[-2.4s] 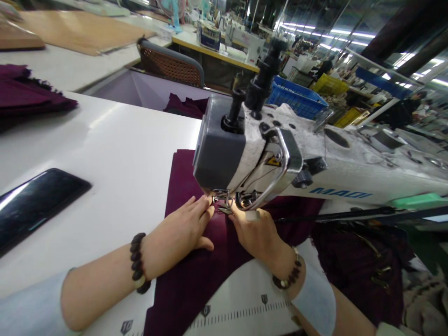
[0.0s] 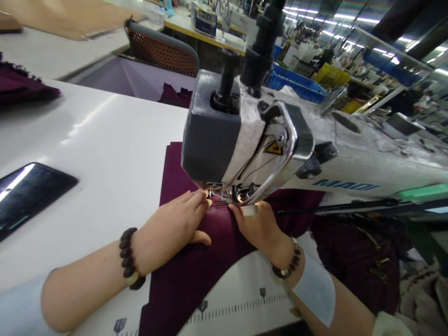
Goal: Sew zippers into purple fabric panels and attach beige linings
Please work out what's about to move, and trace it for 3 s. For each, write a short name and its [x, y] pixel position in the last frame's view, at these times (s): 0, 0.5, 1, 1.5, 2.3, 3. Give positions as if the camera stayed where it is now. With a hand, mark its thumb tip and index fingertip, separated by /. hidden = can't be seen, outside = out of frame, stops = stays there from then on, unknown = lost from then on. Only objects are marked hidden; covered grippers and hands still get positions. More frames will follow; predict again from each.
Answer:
right hand: [235, 203]/[236, 209] [230, 206]/[229, 200] [230, 206]/[228, 201] [229, 204]/[228, 197] [230, 207]/[228, 203] [233, 206]/[232, 208]

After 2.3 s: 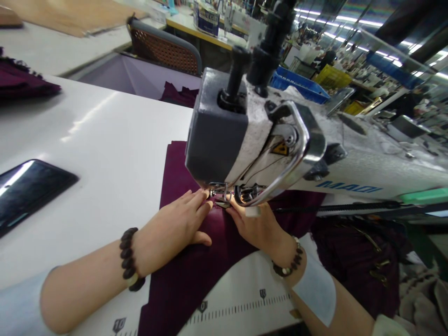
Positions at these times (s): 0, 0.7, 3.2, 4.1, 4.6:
pink thread snips on black strap: [225, 205] [228, 205] [388, 281] stops
left hand: [210, 239]/[212, 207] [211, 241]/[213, 207] [211, 231]/[210, 198] stops

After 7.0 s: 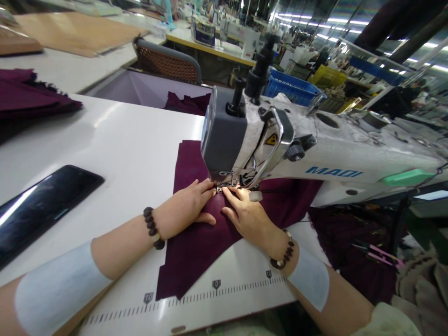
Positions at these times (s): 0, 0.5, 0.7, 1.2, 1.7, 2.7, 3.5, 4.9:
purple fabric panel with zipper: [220, 209] [219, 207] [220, 207] [219, 206] [219, 207] [222, 246] stops
left hand: [217, 221]/[219, 192] [217, 219]/[220, 191] [217, 216]/[222, 188] [217, 213]/[223, 187] [217, 214]/[223, 189] [203, 280]/[211, 232] [207, 228]/[209, 236] [208, 232]/[207, 238]
right hand: [224, 207]/[222, 188] [224, 205]/[221, 187] [223, 204]/[222, 187] [222, 202]/[221, 187] [223, 203]/[222, 187] [224, 265]/[219, 239] [223, 265]/[220, 237] [228, 268]/[222, 244]

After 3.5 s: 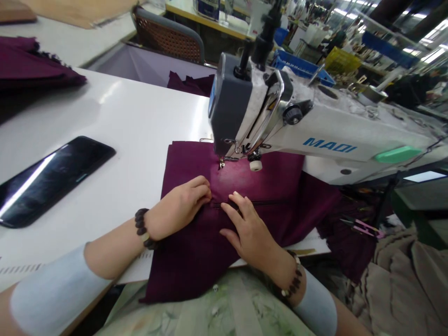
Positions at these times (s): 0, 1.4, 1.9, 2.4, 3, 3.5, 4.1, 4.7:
pink thread snips on black strap: [363, 228] [363, 228] [357, 222] [299, 216] [228, 208] [227, 209] [226, 208] hidden
left hand: [210, 196]/[211, 204] [210, 199]/[210, 206] [211, 202]/[211, 202] [210, 200]/[210, 204] [211, 198]/[212, 204] [212, 198]/[212, 204] [213, 197]/[212, 204] [210, 197]/[213, 183]
right hand: [224, 228]/[221, 206] [228, 229]/[223, 211] [376, 231]/[365, 217] unknown

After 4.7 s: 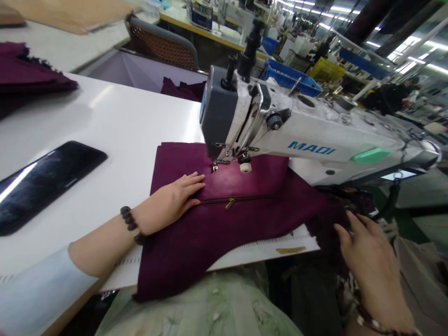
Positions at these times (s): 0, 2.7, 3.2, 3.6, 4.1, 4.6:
purple fabric panel with zipper: [217, 207] [201, 167] [199, 164] stops
left hand: [203, 199]/[207, 186] [218, 193]/[216, 177] stops

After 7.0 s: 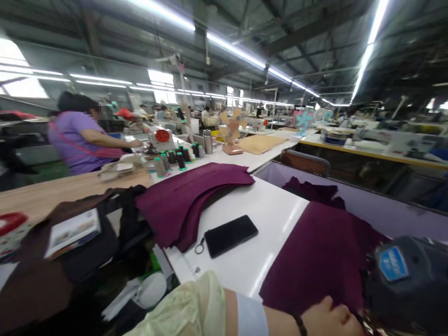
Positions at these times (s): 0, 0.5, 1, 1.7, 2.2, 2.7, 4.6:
purple fabric panel with zipper: [329, 266] [358, 313] outside outside outside outside hidden

